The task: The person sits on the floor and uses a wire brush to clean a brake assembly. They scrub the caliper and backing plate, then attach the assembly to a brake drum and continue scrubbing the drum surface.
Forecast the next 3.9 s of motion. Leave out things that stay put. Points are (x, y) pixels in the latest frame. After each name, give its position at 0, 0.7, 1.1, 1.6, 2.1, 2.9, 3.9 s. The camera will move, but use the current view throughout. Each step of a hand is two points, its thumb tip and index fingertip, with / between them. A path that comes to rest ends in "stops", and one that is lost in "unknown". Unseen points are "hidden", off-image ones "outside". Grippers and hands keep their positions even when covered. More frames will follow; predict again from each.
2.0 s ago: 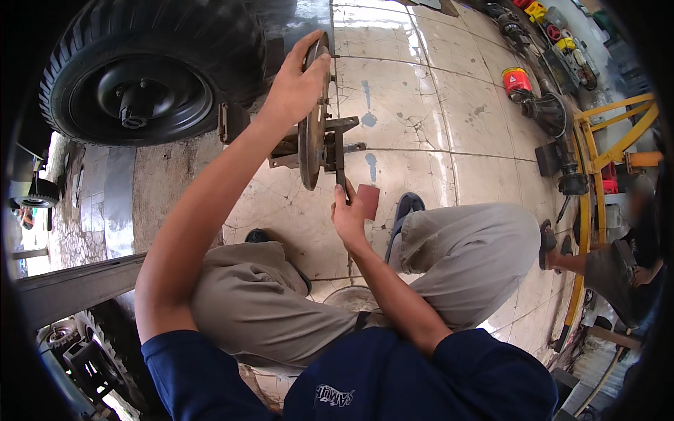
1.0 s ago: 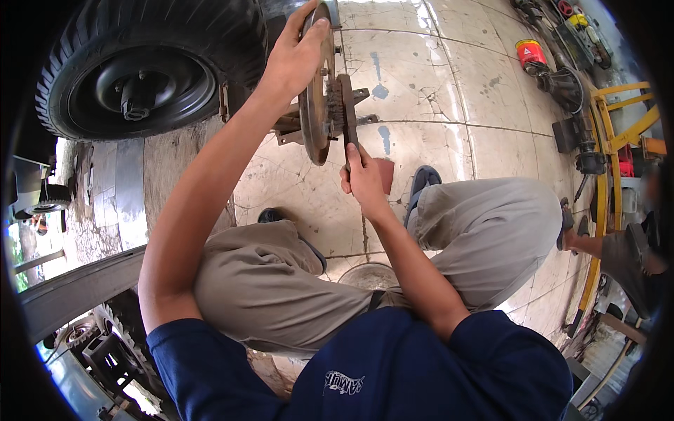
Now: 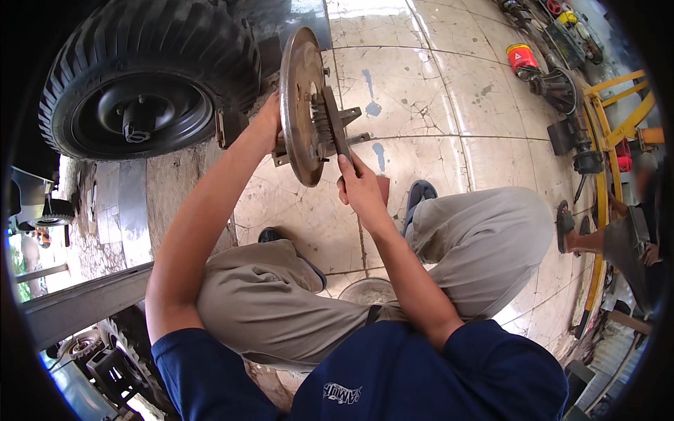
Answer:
right hand: (339, 156)/(336, 149) (332, 150)/(331, 140) (332, 161)/(338, 149) (329, 162)/(339, 144) (332, 160)/(341, 141) (328, 166)/(333, 151) (333, 160)/(339, 143)

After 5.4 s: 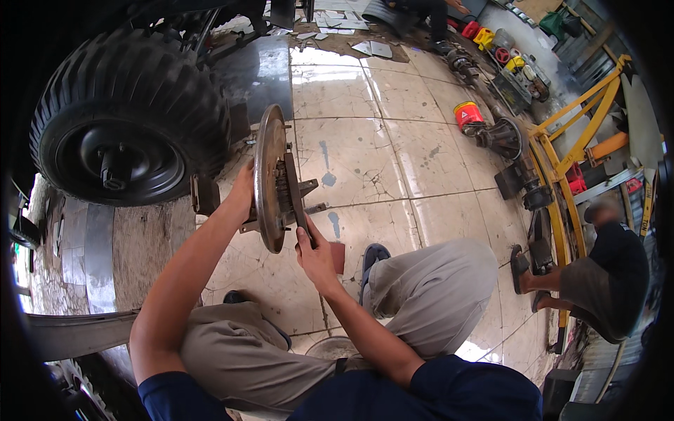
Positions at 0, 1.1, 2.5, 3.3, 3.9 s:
wooden-handled wire brush: (295, 196) (297, 202) (290, 204) (289, 208) (295, 211)
left hand: (260, 163)/(273, 161) (259, 160)/(269, 159) (253, 159)/(265, 160) (248, 159)/(258, 161) (253, 161)/(264, 162)
right hand: (297, 229)/(300, 214) (295, 235)/(301, 219) (288, 242)/(297, 223) (291, 243)/(295, 228) (295, 242)/(296, 229)

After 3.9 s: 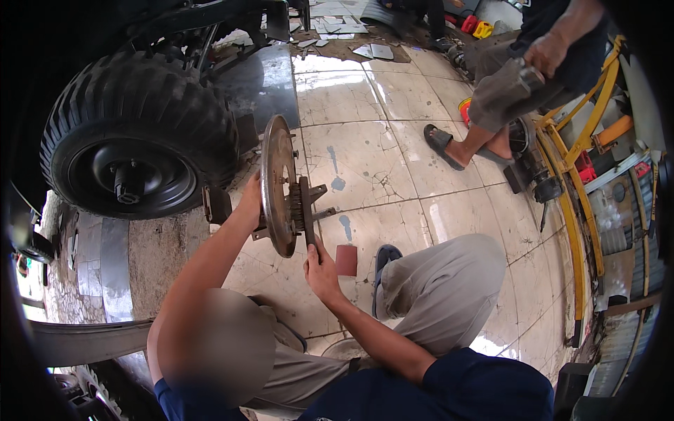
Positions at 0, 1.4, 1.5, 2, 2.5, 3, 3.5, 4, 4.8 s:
left hand: (264, 170)/(275, 170) (270, 170)/(282, 168) (269, 170)/(283, 168) (264, 171)/(281, 174) (244, 168)/(262, 166) (247, 169)/(258, 166) (252, 165)/(270, 164) (254, 164)/(272, 166) (247, 159)/(271, 161)
right hand: (308, 245)/(309, 234) (314, 242)/(314, 235) (311, 238)/(311, 228) (312, 238)/(310, 233) (308, 241)/(310, 232) (311, 235)/(316, 224) (313, 232)/(318, 220) (311, 241)/(303, 248) (310, 234)/(304, 245)

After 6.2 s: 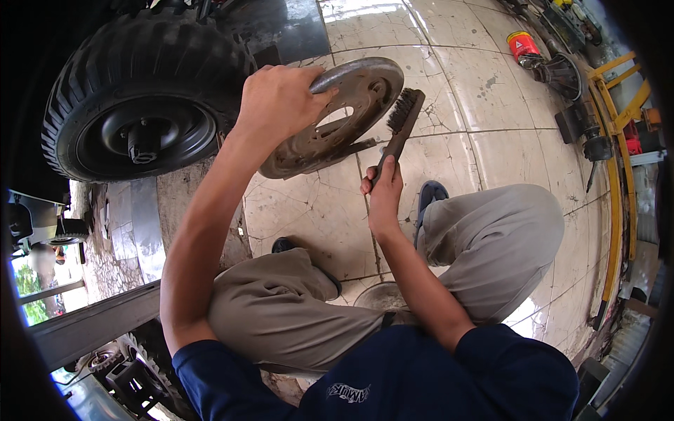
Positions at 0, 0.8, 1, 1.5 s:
round rusty brake backing plate: (332, 118) (317, 128) (315, 129) (328, 125)
wooden-handled wire brush: (399, 136) (355, 146) (349, 142) (356, 150)
left hand: (332, 91)/(317, 76) (298, 73)/(281, 71) (302, 76)/(283, 73) (322, 74)/(304, 65)
right hand: (392, 154)/(378, 162) (355, 171)/(355, 171) (355, 172)/(360, 165) (356, 177)/(361, 170)

